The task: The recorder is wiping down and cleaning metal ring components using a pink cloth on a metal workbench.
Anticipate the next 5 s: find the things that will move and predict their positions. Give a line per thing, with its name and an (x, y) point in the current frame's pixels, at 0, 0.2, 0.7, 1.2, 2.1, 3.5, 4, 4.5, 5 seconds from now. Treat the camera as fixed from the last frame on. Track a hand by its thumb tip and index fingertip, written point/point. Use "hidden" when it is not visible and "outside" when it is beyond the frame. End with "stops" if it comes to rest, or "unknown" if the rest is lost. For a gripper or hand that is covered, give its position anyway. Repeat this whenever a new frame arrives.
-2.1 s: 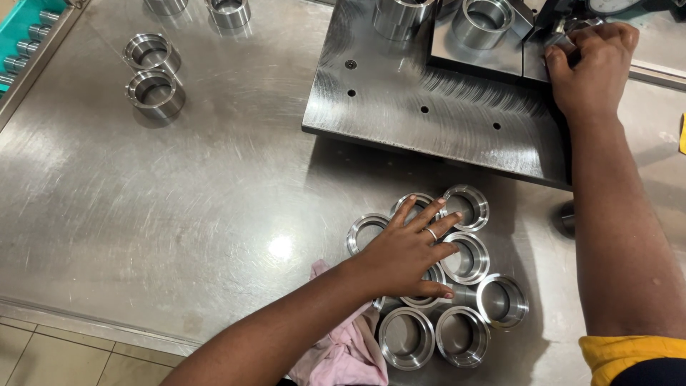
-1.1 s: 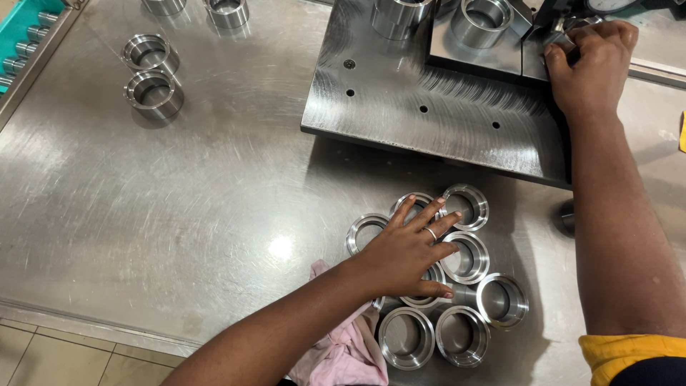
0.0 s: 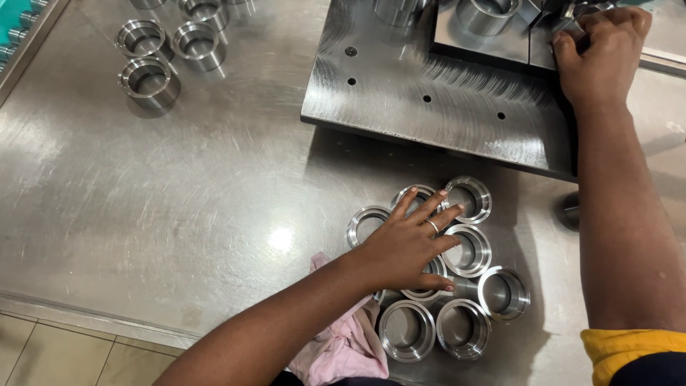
shiny steel ring: (585, 23) (585, 21) (583, 21) (585, 19) (585, 25) (593, 21) (580, 97) (567, 176) (554, 256)
right hand: (571, 51)/(580, 32) (571, 50)/(580, 32) (569, 48)/(579, 30) (571, 47)/(580, 32) (573, 51)/(581, 34) (574, 42)/(584, 33) (545, 31)/(574, 28) (547, 32)/(571, 16) (553, 282)/(561, 263)

